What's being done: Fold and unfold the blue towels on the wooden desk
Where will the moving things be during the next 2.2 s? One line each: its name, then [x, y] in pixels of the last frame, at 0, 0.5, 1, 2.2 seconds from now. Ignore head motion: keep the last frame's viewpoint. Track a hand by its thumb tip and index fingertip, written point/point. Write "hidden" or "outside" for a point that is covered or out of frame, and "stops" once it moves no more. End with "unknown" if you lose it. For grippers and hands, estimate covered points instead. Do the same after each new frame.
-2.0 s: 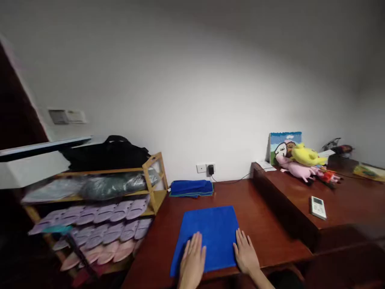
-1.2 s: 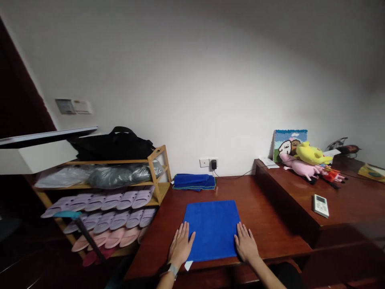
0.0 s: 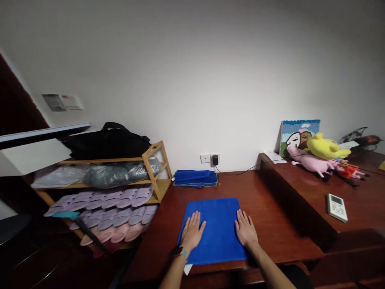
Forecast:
left hand: [205, 222]/[200, 213] [193, 226]/[188, 215] [193, 226]/[188, 214] [170, 227]/[167, 218]
right hand: [236, 221]/[237, 211] [234, 214]/[235, 205] [232, 207]/[235, 200] [232, 208]/[234, 201]

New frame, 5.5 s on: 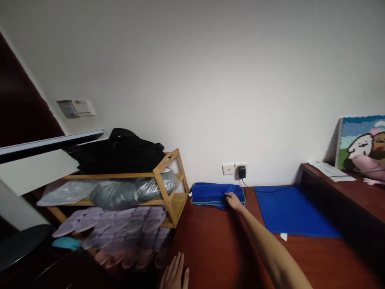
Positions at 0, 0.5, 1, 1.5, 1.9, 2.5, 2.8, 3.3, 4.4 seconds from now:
blue towel with white tag: [217, 193] [211, 283] hidden hidden hidden hidden hidden outside outside
left hand: [185, 272]/[185, 254] [198, 276]/[194, 253] unknown
right hand: [224, 195]/[222, 193] [236, 185]/[221, 163] outside/[290, 225] outside unknown

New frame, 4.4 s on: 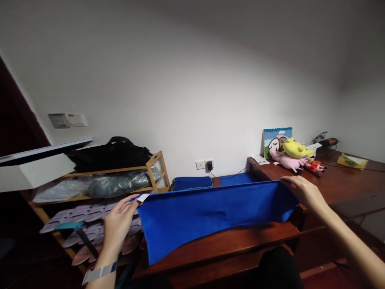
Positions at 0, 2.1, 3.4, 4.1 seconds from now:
blue towel with white tag: [217, 210] [215, 228] stops
right hand: [285, 184]/[281, 180] [256, 198]/[256, 200] [249, 203]/[249, 199] [223, 209]/[224, 203]

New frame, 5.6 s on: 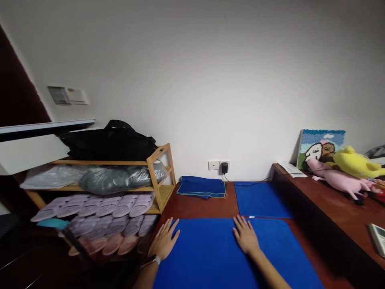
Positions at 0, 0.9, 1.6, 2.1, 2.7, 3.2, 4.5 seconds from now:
right hand: [234, 230]/[234, 218] [277, 229]/[277, 219] [224, 232]/[225, 219] [280, 230]/[282, 220] [215, 228]/[215, 215] [210, 231]/[214, 218] [226, 232]/[228, 218]

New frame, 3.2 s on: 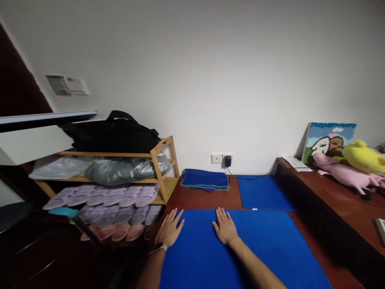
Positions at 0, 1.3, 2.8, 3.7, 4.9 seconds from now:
right hand: [213, 221]/[217, 209] [229, 222]/[230, 209] [214, 222]/[215, 210] [275, 217]/[276, 208] [276, 237]/[279, 225]

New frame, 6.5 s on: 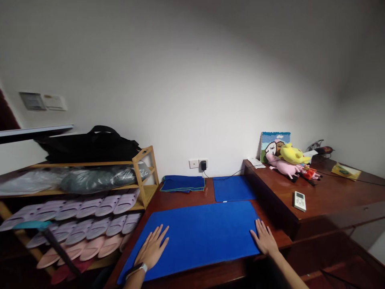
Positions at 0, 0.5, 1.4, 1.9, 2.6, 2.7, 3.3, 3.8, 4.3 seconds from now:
blue towel with white tag: [201, 236] [201, 236] [201, 236] [201, 236] [202, 236] [202, 237] [190, 239] [172, 252] [169, 256]
right hand: [251, 231]/[254, 221] [211, 238]/[212, 222] [252, 210]/[253, 207] [249, 205]/[247, 201] [251, 203]/[247, 203] [250, 202]/[248, 204] [224, 187]/[223, 189] [161, 205]/[156, 206] [151, 219]/[148, 220]

